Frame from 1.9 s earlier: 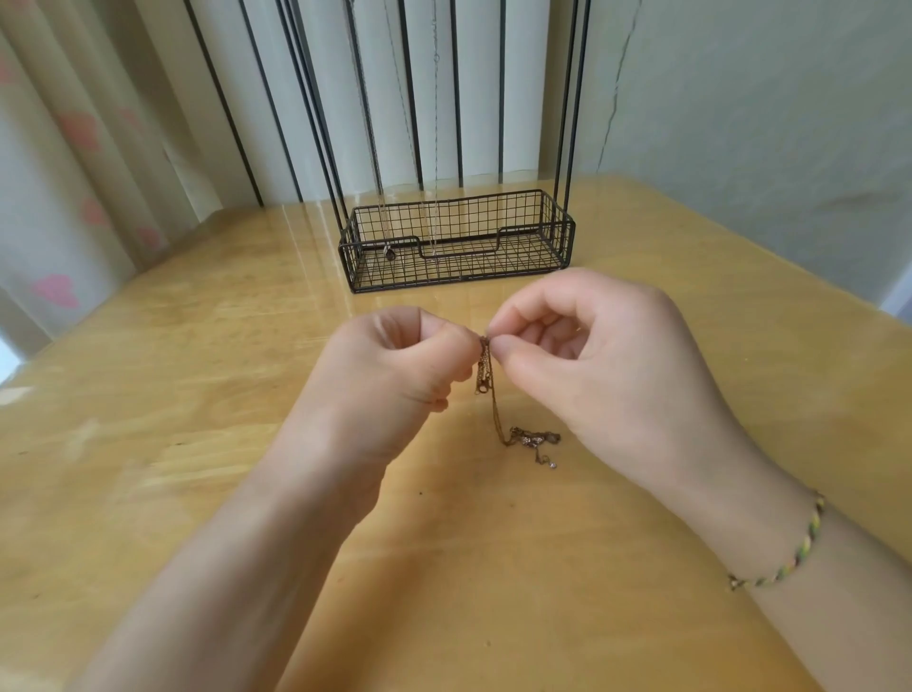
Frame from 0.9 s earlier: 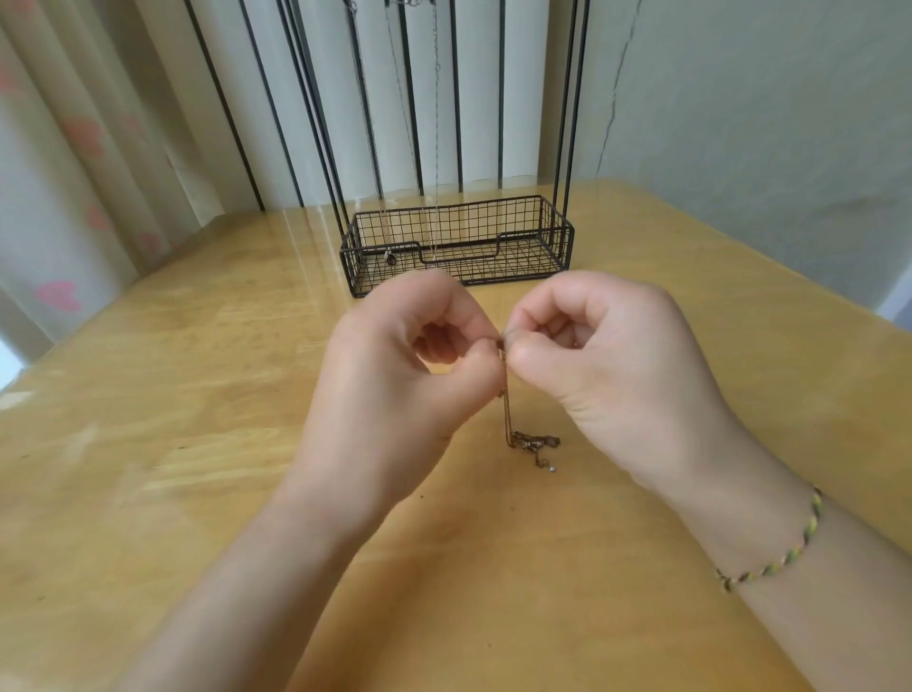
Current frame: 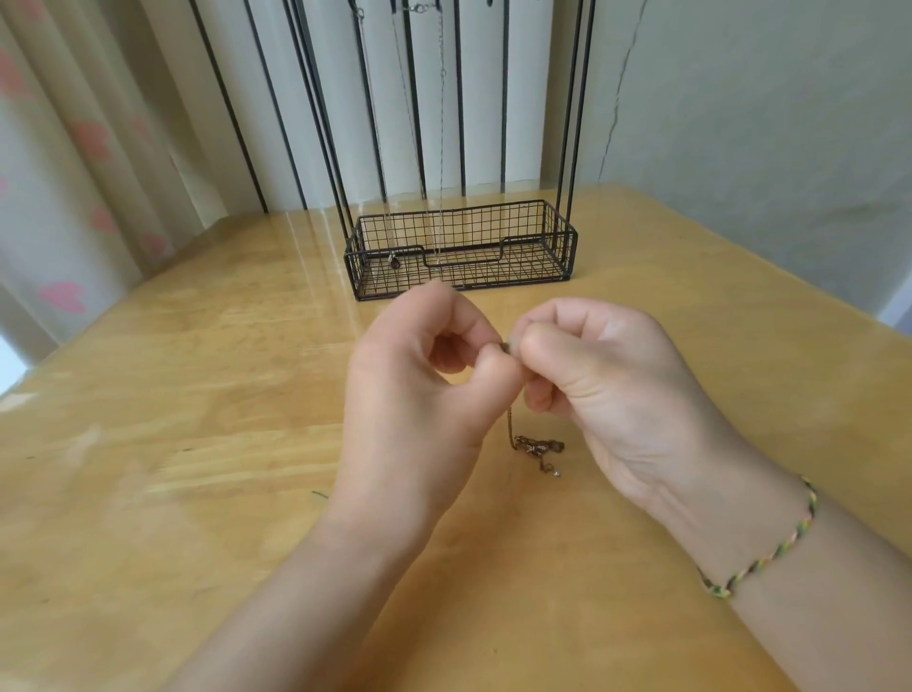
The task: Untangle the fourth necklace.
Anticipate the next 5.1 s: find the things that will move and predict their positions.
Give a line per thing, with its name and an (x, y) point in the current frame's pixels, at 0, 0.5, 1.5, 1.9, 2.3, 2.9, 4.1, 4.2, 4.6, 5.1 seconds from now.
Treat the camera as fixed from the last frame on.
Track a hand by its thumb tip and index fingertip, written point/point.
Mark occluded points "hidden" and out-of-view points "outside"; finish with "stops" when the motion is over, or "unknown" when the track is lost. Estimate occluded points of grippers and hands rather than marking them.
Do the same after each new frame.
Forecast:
thin gold chain necklace with pendant: (510, 421) (510, 411) (522, 415) (517, 407) (491, 410) (494, 410) (497, 405) (516, 405) (521, 400) (502, 406)
left hand: (499, 355)/(491, 359) (486, 348)/(481, 348) (508, 353)/(495, 357) (475, 345)/(469, 341) (487, 351)/(481, 362) (500, 375)/(471, 377) (490, 372)/(481, 376) (499, 373)/(489, 380) (517, 344)/(529, 347) (499, 358)/(481, 364)
right hand: (513, 363)/(509, 366) (515, 344)/(519, 356) (518, 358)/(528, 354) (530, 338)/(531, 346) (508, 343)/(488, 332) (522, 353)/(514, 347) (518, 350)/(514, 351) (520, 351)/(516, 352) (522, 339)/(523, 338) (510, 351)/(510, 352)

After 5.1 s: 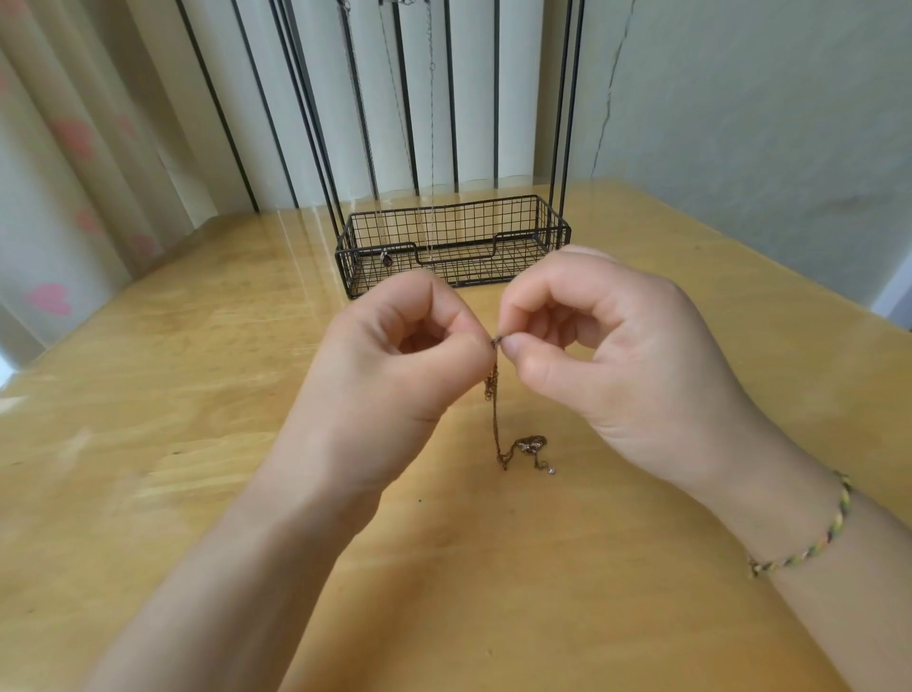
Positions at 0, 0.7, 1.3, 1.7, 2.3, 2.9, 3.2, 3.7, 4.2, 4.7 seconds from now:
thin gold chain necklace with pendant: (494, 404) (503, 396) (498, 402) (499, 403) (497, 402) (530, 418) (491, 371) (472, 395) (494, 408) (500, 403)
left hand: (491, 356)/(473, 361) (491, 335)/(500, 330) (506, 344)/(502, 350) (497, 345)/(488, 351) (482, 342)/(473, 343) (500, 345)/(482, 354) (489, 342)/(477, 346) (478, 342)/(482, 350) (495, 359)/(486, 362) (516, 364)/(506, 351)
right hand: (502, 348)/(502, 348) (510, 331)/(507, 329) (504, 337)/(500, 336) (504, 338)/(495, 338) (506, 338)/(498, 330) (500, 330)/(496, 332) (498, 346)/(497, 337) (485, 340)/(488, 347) (497, 358)/(497, 361) (508, 354)/(508, 353)

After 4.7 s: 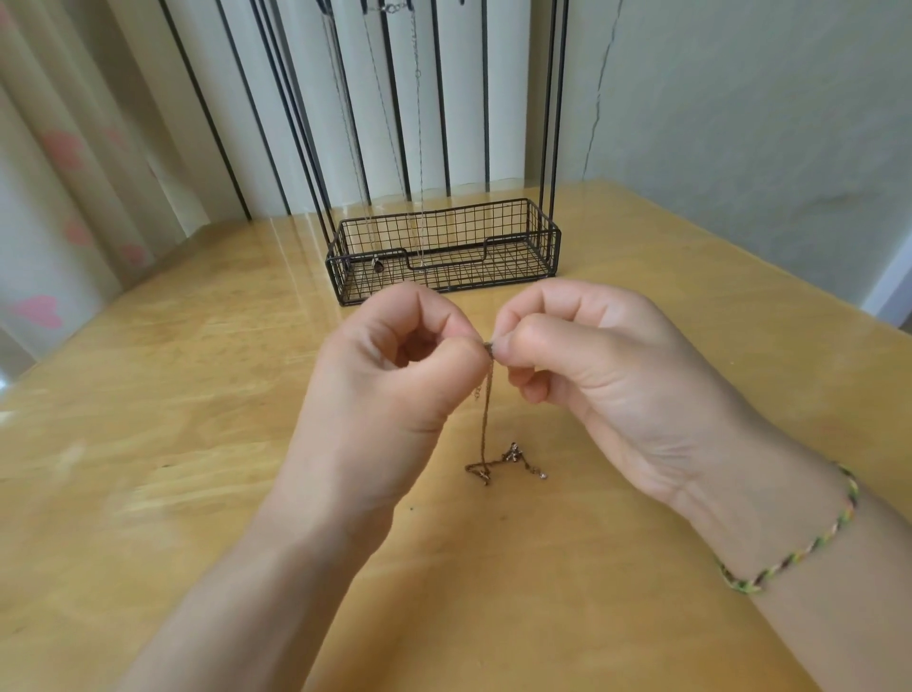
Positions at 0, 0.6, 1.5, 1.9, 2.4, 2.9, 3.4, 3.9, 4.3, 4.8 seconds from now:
thin gold chain necklace with pendant: (486, 411) (468, 407) (484, 408) (496, 411) (488, 395) (500, 393) (496, 399) (513, 370) (490, 376) (458, 356)
left hand: (501, 371)/(491, 358) (484, 362)/(471, 362) (493, 365)/(480, 357) (481, 358)/(467, 353) (486, 363)/(471, 301) (503, 352)/(494, 315) (507, 365)/(490, 282) (466, 344)/(470, 289) (427, 352)/(444, 365) (394, 355)/(391, 343)
right hand: (494, 361)/(494, 360) (471, 351)/(473, 357) (498, 367)/(498, 370) (490, 357)/(503, 359) (492, 352)/(505, 356) (491, 347)/(511, 351) (511, 356)/(511, 354) (538, 324)/(553, 329) (561, 320)/(569, 318) (525, 330)/(542, 320)

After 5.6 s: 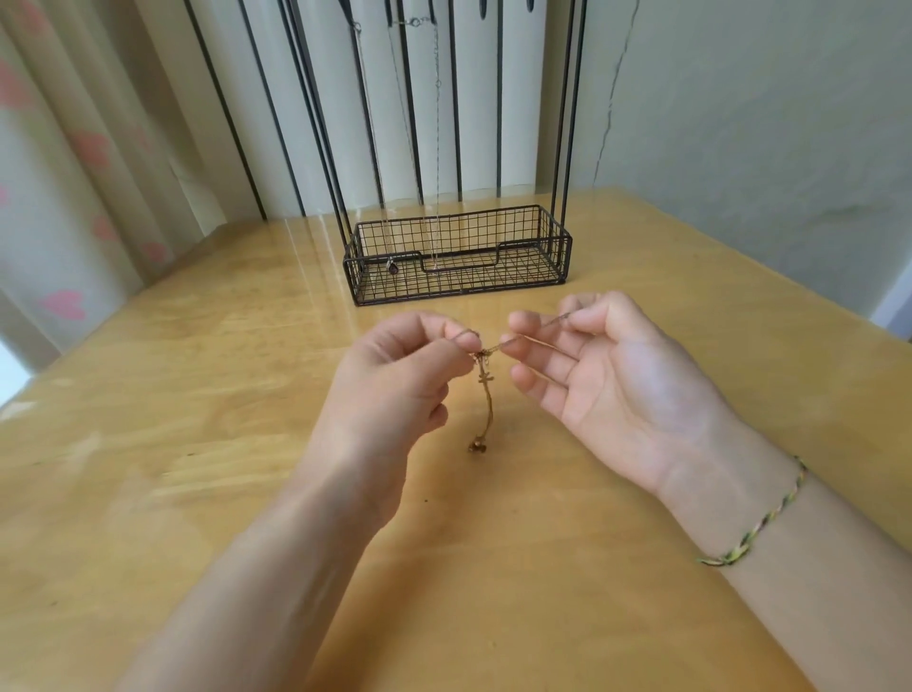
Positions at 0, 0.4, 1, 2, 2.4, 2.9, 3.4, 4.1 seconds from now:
thin gold chain necklace with pendant: (484, 374) (495, 385) (475, 394) (494, 386) (497, 389) (494, 386) (490, 367) (494, 385)
left hand: (467, 353)/(474, 347) (495, 332)/(505, 353) (476, 348)/(481, 359) (475, 338)/(480, 354) (475, 325)/(474, 345) (469, 320)/(472, 309) (496, 349)/(501, 313) (498, 351)/(501, 357)
right hand: (558, 315)/(570, 311) (561, 317)/(570, 313) (543, 335)/(539, 332) (534, 332)/(520, 328) (497, 364)/(490, 347) (519, 340)/(517, 356) (541, 297)/(540, 313) (546, 318)/(551, 293)

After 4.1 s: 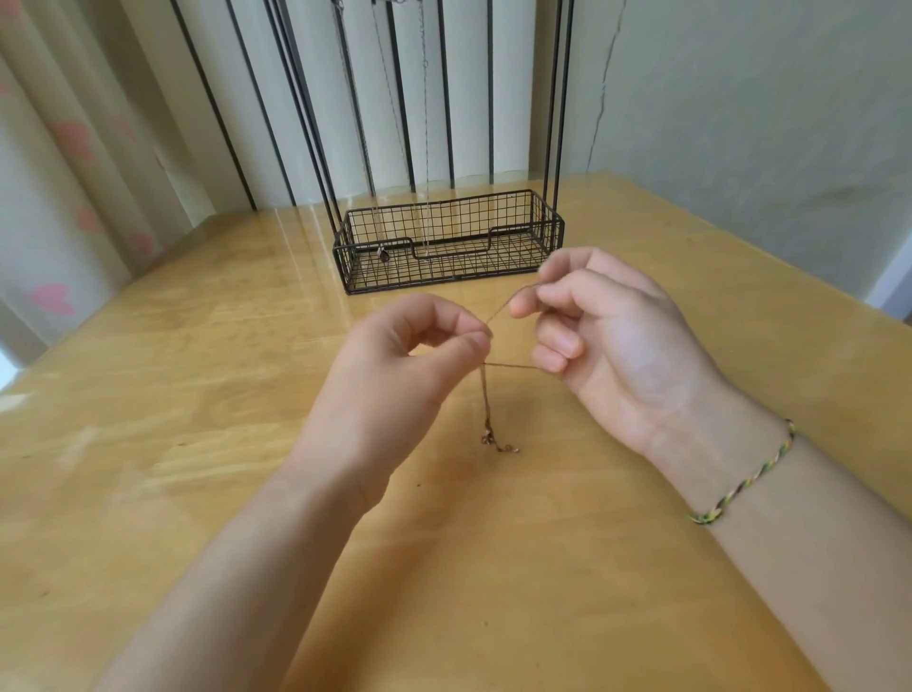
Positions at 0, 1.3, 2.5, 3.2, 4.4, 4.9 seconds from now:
thin gold chain necklace with pendant: (484, 368) (488, 345) (479, 350) (498, 372) (546, 331) (472, 343)
left hand: (488, 334)/(491, 339) (467, 328)/(463, 336) (460, 361)/(486, 298) (458, 378)/(511, 289) (427, 327)/(426, 304) (352, 321)/(353, 269)
right hand: (537, 300)/(540, 274) (496, 322)/(509, 341) (546, 340)/(507, 345) (477, 339)/(478, 351) (559, 290)/(545, 256) (565, 313)/(548, 293)

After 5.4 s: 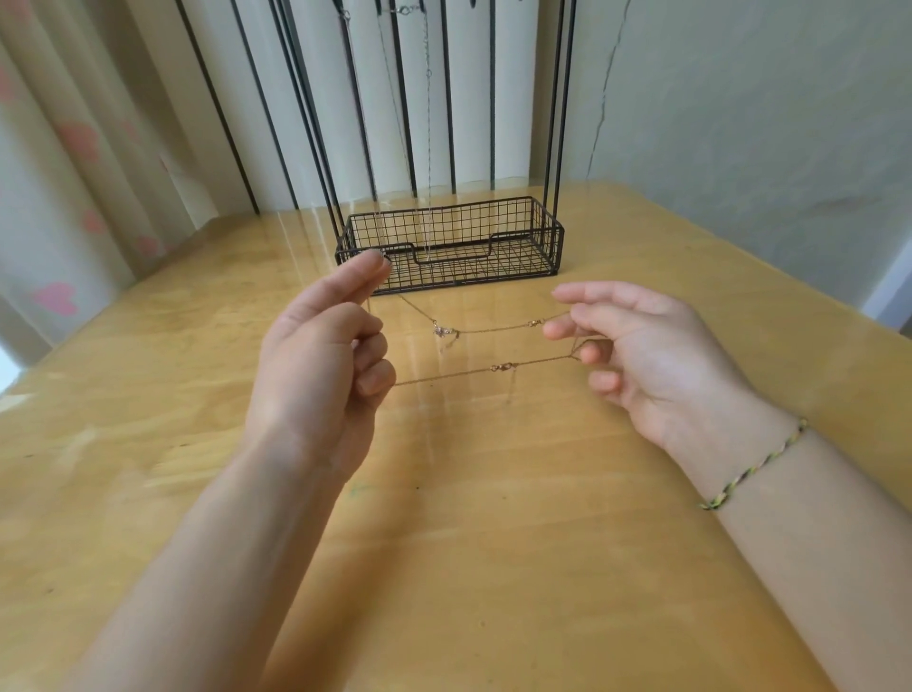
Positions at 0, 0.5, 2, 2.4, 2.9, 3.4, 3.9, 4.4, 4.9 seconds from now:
thin gold chain necklace with pendant: (473, 338) (478, 360) (477, 360) (471, 377) (466, 377) (465, 317) (484, 314) stops
left hand: (371, 336)/(383, 260) (419, 345)/(434, 266) (391, 339)/(384, 273) (426, 287)/(378, 218) (454, 287)/(415, 202) (450, 292)/(409, 184) (486, 318)/(403, 167) (483, 317)/(398, 161) (483, 323)/(400, 154)
right hand: (567, 316)/(548, 295) (568, 314)/(549, 285) (558, 307)/(553, 305) (496, 368)/(508, 375) (500, 335)/(460, 332) (481, 319)/(476, 322) (493, 321)/(489, 293) (502, 291)/(483, 303) (504, 306)/(496, 334)

